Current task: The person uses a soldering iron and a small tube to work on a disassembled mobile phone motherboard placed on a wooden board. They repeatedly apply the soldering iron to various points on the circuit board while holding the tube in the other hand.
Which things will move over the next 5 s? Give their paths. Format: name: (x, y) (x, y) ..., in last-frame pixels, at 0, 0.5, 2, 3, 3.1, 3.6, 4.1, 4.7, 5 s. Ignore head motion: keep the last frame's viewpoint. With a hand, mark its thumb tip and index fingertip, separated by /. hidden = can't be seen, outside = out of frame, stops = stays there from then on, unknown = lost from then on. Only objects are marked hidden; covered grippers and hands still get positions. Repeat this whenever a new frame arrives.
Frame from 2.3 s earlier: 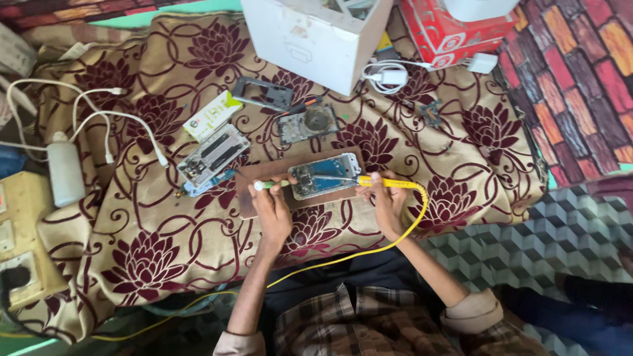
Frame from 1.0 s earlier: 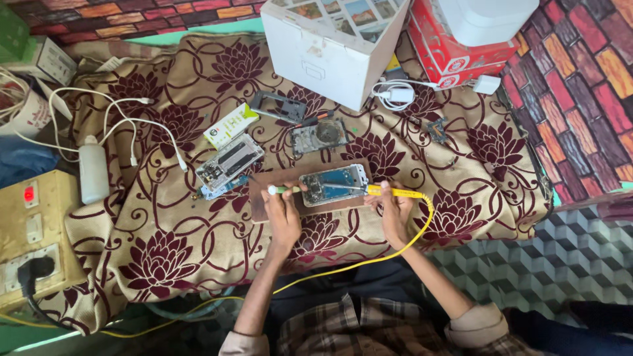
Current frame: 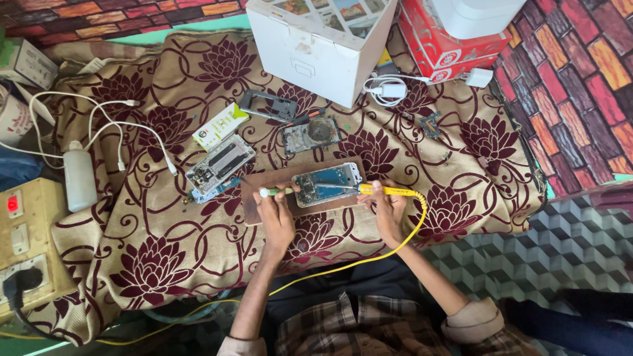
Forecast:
yellow soldering iron: (368, 189) (367, 189) (367, 189) (369, 186) (372, 185) (371, 189) (367, 188) (342, 167) (337, 150)
right hand: (377, 183)/(368, 188) (374, 184)/(367, 188) (374, 184)/(367, 189) (377, 180)/(369, 185) (379, 180)/(369, 185) (380, 182)/(369, 184) (371, 184)/(367, 188) (331, 159)/(342, 172) (323, 151)/(332, 155)

